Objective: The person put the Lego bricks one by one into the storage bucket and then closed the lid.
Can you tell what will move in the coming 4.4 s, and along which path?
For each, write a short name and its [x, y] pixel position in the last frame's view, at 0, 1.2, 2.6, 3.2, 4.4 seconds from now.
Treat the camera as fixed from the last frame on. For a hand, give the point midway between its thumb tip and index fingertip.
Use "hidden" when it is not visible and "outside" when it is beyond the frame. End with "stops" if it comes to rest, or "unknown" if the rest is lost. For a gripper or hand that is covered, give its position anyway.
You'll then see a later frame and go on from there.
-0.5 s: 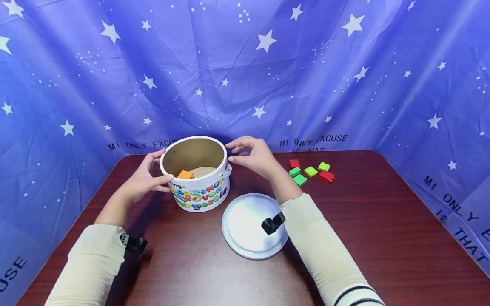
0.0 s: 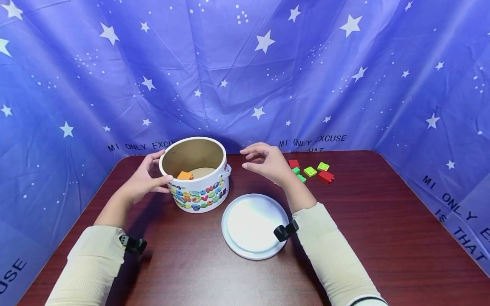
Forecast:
right hand: [245, 159] [271, 169] [301, 177] [306, 181] [303, 181]

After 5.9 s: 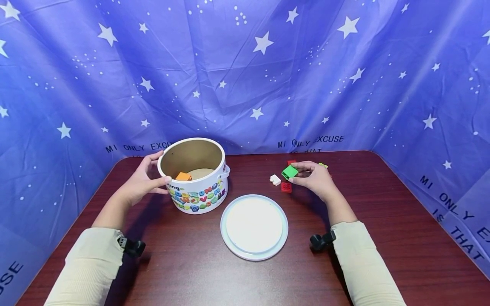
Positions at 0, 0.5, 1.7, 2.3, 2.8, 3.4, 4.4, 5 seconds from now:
green square Lego brick: [289, 173] [284, 170] [262, 161] [251, 156] [239, 153] [225, 147] [202, 152] [206, 163]
right hand: [295, 173] [288, 170] [267, 161] [255, 157] [243, 153] [227, 148] [205, 153] [203, 151]

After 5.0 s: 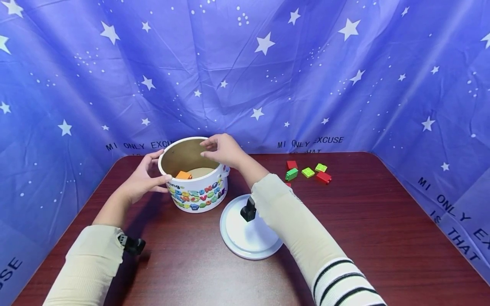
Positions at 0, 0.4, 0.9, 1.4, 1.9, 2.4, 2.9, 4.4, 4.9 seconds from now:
right hand: [204, 151] [208, 150] [213, 152] [219, 151] [230, 154] [241, 161] [253, 165] [289, 171] [292, 178]

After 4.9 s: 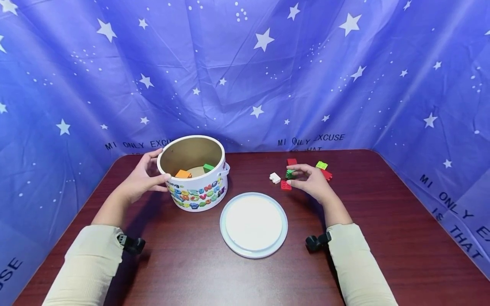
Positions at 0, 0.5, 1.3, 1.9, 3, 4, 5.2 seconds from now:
red square Lego brick: [286, 185] [286, 185] [285, 185] [285, 185] [285, 176] [278, 171] [251, 164]
right hand: [292, 176] [292, 179] [291, 185] [290, 187] [291, 177] [283, 172] [257, 164]

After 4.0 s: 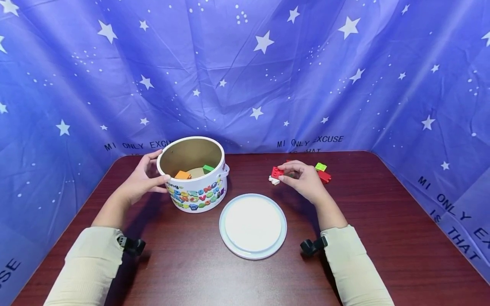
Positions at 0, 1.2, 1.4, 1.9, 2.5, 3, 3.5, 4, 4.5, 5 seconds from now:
red square Lego brick: [277, 173] [251, 165] [247, 162] [237, 155] [227, 148] [220, 147] [213, 147] [207, 144] hidden hidden
right hand: [283, 174] [256, 165] [252, 162] [242, 154] [231, 147] [224, 146] [216, 147] [211, 144] [213, 143] [220, 144]

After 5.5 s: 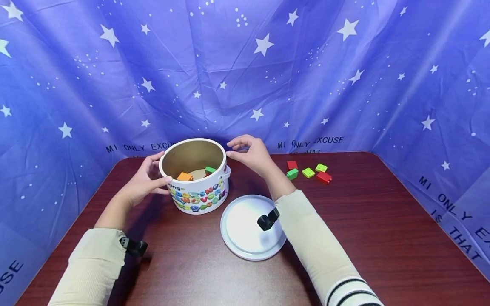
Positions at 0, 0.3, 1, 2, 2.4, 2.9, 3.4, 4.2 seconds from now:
right hand: [230, 149] [237, 151] [257, 159] [281, 163] [292, 160] [306, 159] [317, 163] [329, 173]

